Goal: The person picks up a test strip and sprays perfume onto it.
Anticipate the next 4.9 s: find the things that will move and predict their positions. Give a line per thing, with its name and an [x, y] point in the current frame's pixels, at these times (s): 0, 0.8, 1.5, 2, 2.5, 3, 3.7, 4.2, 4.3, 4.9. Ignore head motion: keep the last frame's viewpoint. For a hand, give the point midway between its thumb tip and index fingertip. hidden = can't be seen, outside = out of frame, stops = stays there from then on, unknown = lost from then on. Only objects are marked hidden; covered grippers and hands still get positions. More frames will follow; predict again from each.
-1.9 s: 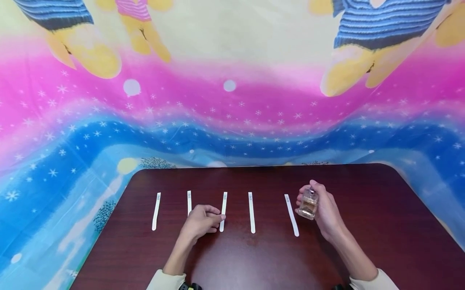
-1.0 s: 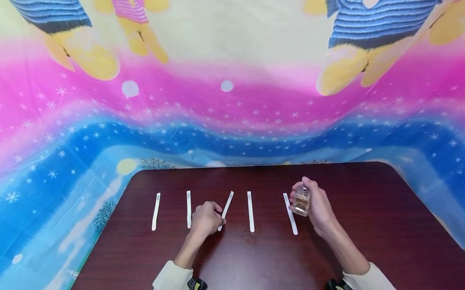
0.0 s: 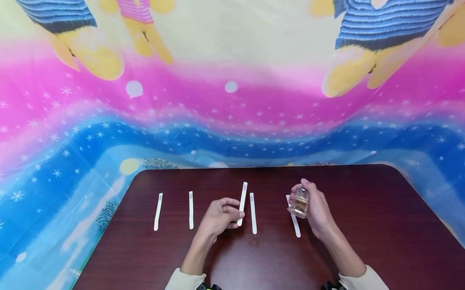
glass perfume bottle: [300, 203] [294, 202] [293, 201] [289, 204] [286, 206] [283, 203] [296, 203] [305, 206] stops
white paper test strip: [242, 203] [258, 207] [262, 210] [267, 212] [271, 213] [270, 212] [259, 207] [241, 201] [239, 200] [231, 202]
left hand: [245, 210] [261, 215] [265, 219] [269, 220] [274, 221] [273, 221] [261, 216] [242, 209] [240, 210] [231, 211]
right hand: [300, 185] [294, 185] [294, 184] [289, 188] [285, 191] [282, 188] [297, 187] [304, 188] stops

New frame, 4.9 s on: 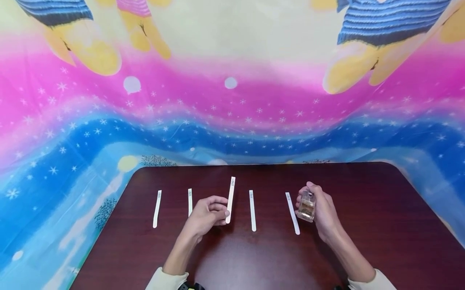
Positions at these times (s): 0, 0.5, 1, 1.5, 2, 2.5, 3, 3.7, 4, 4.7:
white paper test strip: [230, 200] [226, 203] [226, 205] [227, 207] [227, 209] [228, 209] [232, 207] stops
left hand: [231, 208] [227, 211] [227, 213] [228, 215] [228, 215] [227, 215] [245, 217] [258, 220] stops

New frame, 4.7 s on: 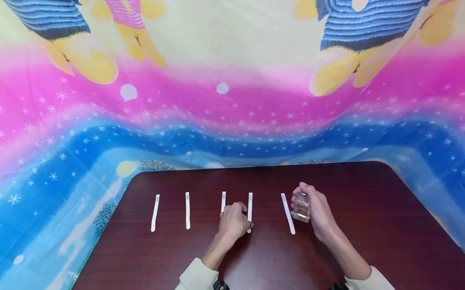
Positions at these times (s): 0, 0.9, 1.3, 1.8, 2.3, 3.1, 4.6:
white paper test strip: [250, 212] [257, 212] [256, 210] [257, 212] [258, 213] [263, 207] [277, 211]
left hand: [252, 218] [253, 221] [256, 221] [254, 220] [259, 224] [267, 217] [283, 222]

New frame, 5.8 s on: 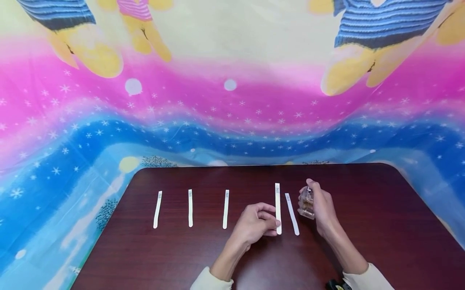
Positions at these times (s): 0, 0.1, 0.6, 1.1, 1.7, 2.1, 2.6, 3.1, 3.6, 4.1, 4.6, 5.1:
glass perfume bottle: [307, 204] [307, 204] [309, 204] [310, 204] [311, 204] [311, 204] [314, 202] [321, 204] [327, 205] [331, 205] stops
white paper test strip: [278, 209] [275, 207] [268, 207] [264, 211] [263, 212] [260, 209] stops
white paper test strip: [292, 214] [292, 214] [292, 214] [292, 214] [292, 214] [292, 214] [292, 214] [292, 214] [293, 215] [296, 211] [302, 213] [306, 213]
left hand: [281, 219] [278, 218] [269, 216] [265, 216] [262, 216] [266, 216] [278, 217] [292, 220] [299, 225] [297, 227] [301, 224] [310, 221]
right hand: [307, 186] [308, 187] [310, 186] [310, 186] [311, 186] [312, 186] [315, 184] [323, 185] [328, 186] stops

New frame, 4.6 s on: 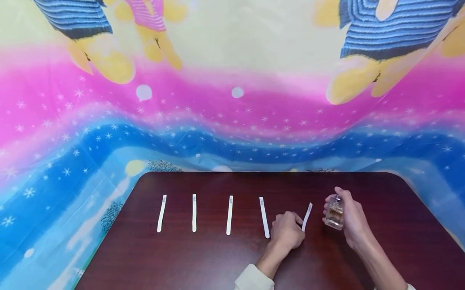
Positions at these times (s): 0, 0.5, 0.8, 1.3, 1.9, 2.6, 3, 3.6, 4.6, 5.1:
glass perfume bottle: [335, 213] [336, 213] [336, 211] [333, 213] [331, 208] [329, 206] [328, 207] [335, 207] [339, 211] [338, 212]
white paper test strip: [306, 220] [311, 221] [313, 218] [311, 216] [314, 214] [314, 213] [315, 214] [314, 214] [308, 214] [304, 216]
left hand: [305, 231] [315, 228] [316, 227] [315, 225] [319, 223] [319, 222] [321, 222] [319, 223] [312, 224] [309, 225]
right hand: [336, 195] [336, 194] [337, 193] [332, 194] [331, 190] [327, 189] [327, 189] [337, 188] [339, 193] [340, 193]

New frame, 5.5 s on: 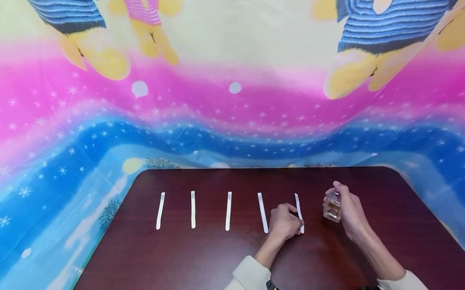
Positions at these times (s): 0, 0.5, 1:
left hand: [304, 219] [300, 216] [282, 211]

